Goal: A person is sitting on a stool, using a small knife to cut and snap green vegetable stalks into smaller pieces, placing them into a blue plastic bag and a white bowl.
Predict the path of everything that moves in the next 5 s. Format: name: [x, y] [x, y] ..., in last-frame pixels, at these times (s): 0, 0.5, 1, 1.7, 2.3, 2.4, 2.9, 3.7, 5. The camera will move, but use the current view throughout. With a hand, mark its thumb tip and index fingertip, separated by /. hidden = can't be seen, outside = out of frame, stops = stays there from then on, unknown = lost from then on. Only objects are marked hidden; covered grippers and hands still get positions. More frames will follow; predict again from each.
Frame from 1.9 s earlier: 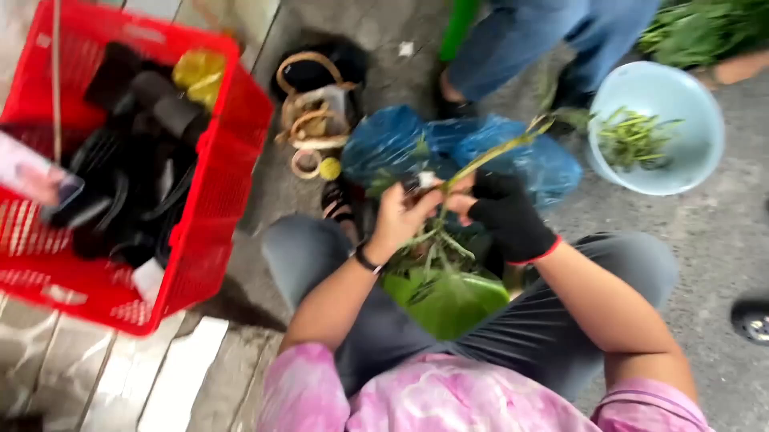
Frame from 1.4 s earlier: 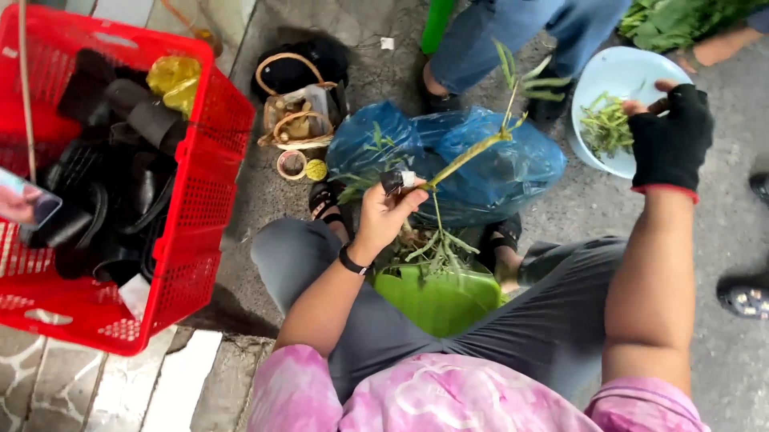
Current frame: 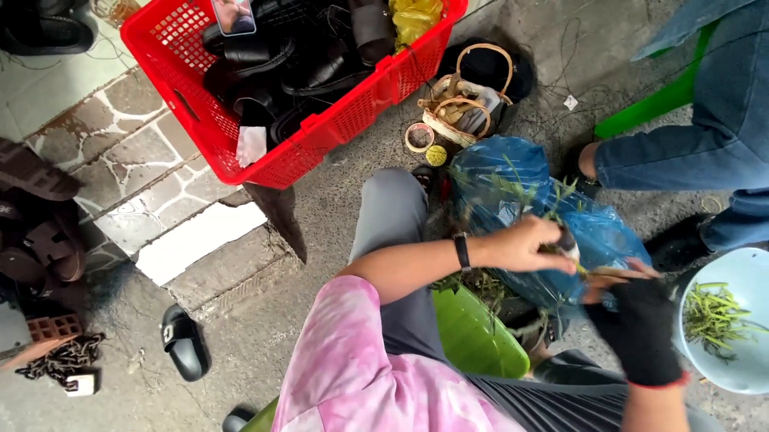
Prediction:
leafy green vegetable stalk: [573, 263] [571, 256] [573, 254] [569, 257] [572, 267] [571, 264] [575, 255] [561, 263] [569, 201]
left hand: [570, 270]/[572, 262] [564, 259]/[566, 252] [561, 254]/[562, 246] [571, 272]/[574, 267] [567, 274]/[563, 267] [563, 268]/[568, 262] [577, 259]/[581, 253] [572, 267]/[573, 264] [565, 207]/[566, 199]
right hand: [592, 291]/[586, 286] [617, 280]/[612, 283] [647, 291]/[647, 298] [595, 287]/[591, 290] [595, 290]/[596, 291] [630, 301]/[628, 306] [594, 270]/[603, 267] [571, 293]/[579, 282] [565, 313]/[562, 271]

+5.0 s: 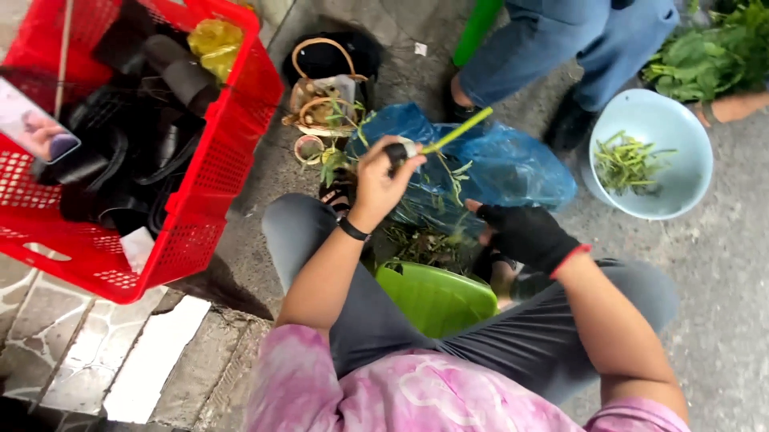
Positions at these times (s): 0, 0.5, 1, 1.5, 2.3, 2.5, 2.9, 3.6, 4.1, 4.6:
leafy green vegetable stalk: [423, 151] [468, 184] [471, 179] [445, 178] [456, 183] [462, 183] [459, 177] [454, 175] [456, 198] [456, 214]
left hand: [422, 158]/[420, 150] [462, 193]/[454, 193] [463, 191]/[445, 198] [446, 181]/[440, 186] [458, 189]/[455, 182] [467, 192]/[466, 181] [466, 193]/[460, 160] [457, 180]/[448, 183] [451, 205]/[434, 206] [455, 221]/[428, 222]
right hand: [489, 240]/[468, 206] [496, 183]/[480, 171] [498, 191]/[490, 187] [670, 158]/[667, 153] [695, 140]/[706, 136] [603, 151]/[605, 138] [498, 176]/[501, 161] [516, 178]/[521, 163] [489, 198]/[495, 198] [477, 222]/[486, 217]

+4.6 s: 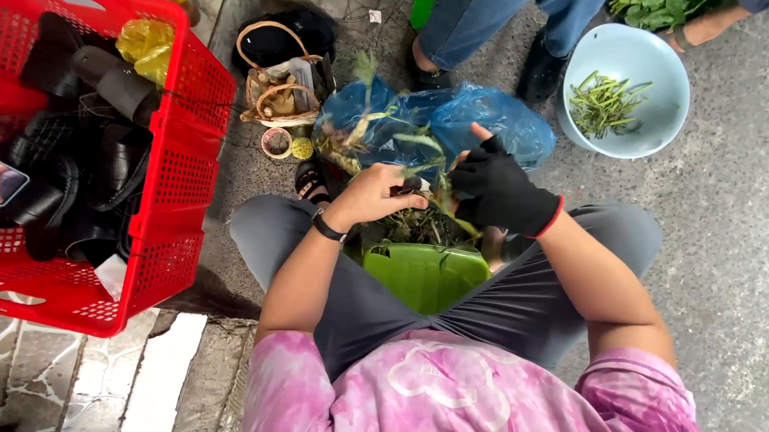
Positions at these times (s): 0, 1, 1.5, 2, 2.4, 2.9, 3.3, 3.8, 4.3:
leafy green vegetable stalk: [428, 193] [428, 195] [417, 173] [422, 179] [425, 174] [422, 165] [423, 159] [411, 149] [402, 149]
left hand: [427, 200]/[401, 205] [423, 197]/[417, 208] [409, 176]/[414, 186] [410, 183]/[418, 190] [423, 181]/[405, 188] [431, 177]/[401, 188] [420, 173]/[392, 183] [409, 172]/[406, 175] [415, 165]/[407, 158]
right hand: [451, 197]/[459, 192] [444, 197]/[441, 198] [494, 155]/[483, 142] [545, 110]/[566, 82] [460, 159]/[455, 153] [586, 89]/[560, 107] [608, 83]/[604, 74] [435, 170]/[436, 166] [464, 155]/[465, 136]

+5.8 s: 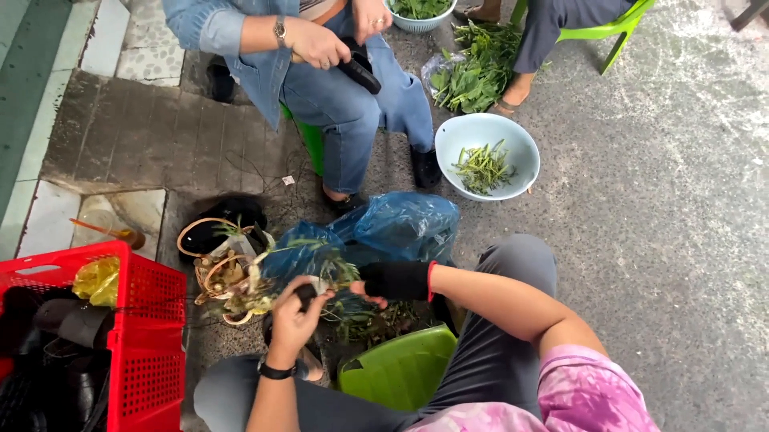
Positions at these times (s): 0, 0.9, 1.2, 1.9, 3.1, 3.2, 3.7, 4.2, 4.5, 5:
leafy green vegetable stalk: [306, 278] [274, 270] [269, 268] [328, 268] [329, 259] [326, 262] [335, 278] [368, 262] [348, 260] [349, 261]
left hand: [329, 293]/[328, 292] [296, 278]/[289, 278] [287, 274]/[278, 273] [340, 267]/[332, 269] [336, 276]/[336, 272] [333, 277]/[331, 271] [319, 280]/[308, 272] [366, 287]/[357, 269] [345, 281]/[337, 275] [342, 282]/[336, 277]
right hand: [351, 289]/[360, 301] [379, 219]/[371, 225] [384, 283]/[363, 264] [368, 259]/[366, 248] [412, 185]/[419, 173] [379, 258]/[374, 257] [380, 236]/[371, 220] [379, 218]/[379, 217] [359, 260]/[359, 259] [364, 277]/[368, 264]

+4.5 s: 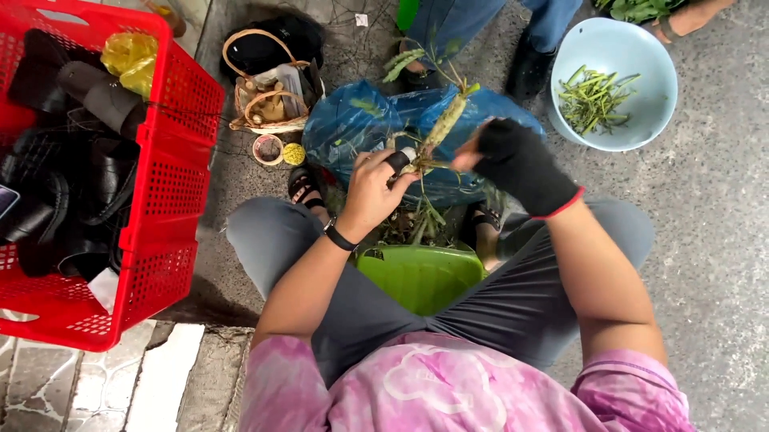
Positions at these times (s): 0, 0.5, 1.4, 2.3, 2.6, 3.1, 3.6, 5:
leafy green vegetable stalk: [428, 150] [430, 151] [434, 157] [462, 135] [465, 134] [467, 138] [469, 139] [457, 136]
left hand: [415, 173]/[408, 161] [413, 172]/[408, 164] [407, 177]/[406, 172] [430, 164]/[427, 161] [438, 167]/[428, 164] [438, 169]/[430, 164] [438, 169]/[432, 164] [430, 166]/[421, 163]
right hand: [450, 157]/[449, 156] [441, 178]/[450, 164] [446, 182]/[440, 195] [484, 162]/[481, 161] [478, 163]/[473, 149] [484, 156]/[485, 162] [480, 159]/[481, 160] [466, 169]/[463, 173]

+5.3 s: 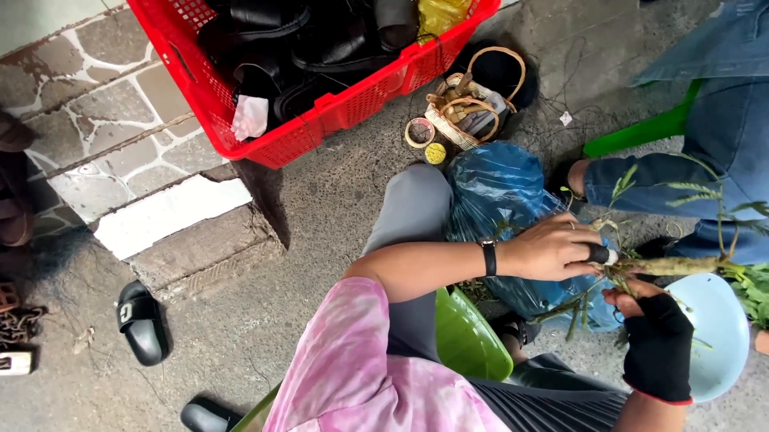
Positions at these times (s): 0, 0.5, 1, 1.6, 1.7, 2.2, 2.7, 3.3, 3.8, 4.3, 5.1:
leafy green vegetable stalk: [634, 266] [633, 278] [633, 262] [619, 179] [601, 156] [604, 201] [613, 243] [617, 236] [607, 247] [572, 205] [582, 222]
left hand: [595, 270]/[585, 259] [594, 278]/[584, 267] [591, 269]/[586, 256] [592, 207]/[598, 190] [580, 186]/[582, 171] [581, 214]/[590, 196] [592, 253]/[591, 241] [586, 247]/[587, 231] [575, 254]/[585, 241] [563, 218]/[559, 212] [560, 242]/[571, 219]
right hand: [620, 299]/[623, 284] [606, 308]/[612, 309] [617, 303]/[610, 309] [629, 296]/[634, 291] [584, 300]/[599, 288] [658, 298]/[674, 286] [643, 278]/[648, 279] [667, 286]/[661, 272] [617, 279]/[629, 263] outside [590, 254]/[599, 249]

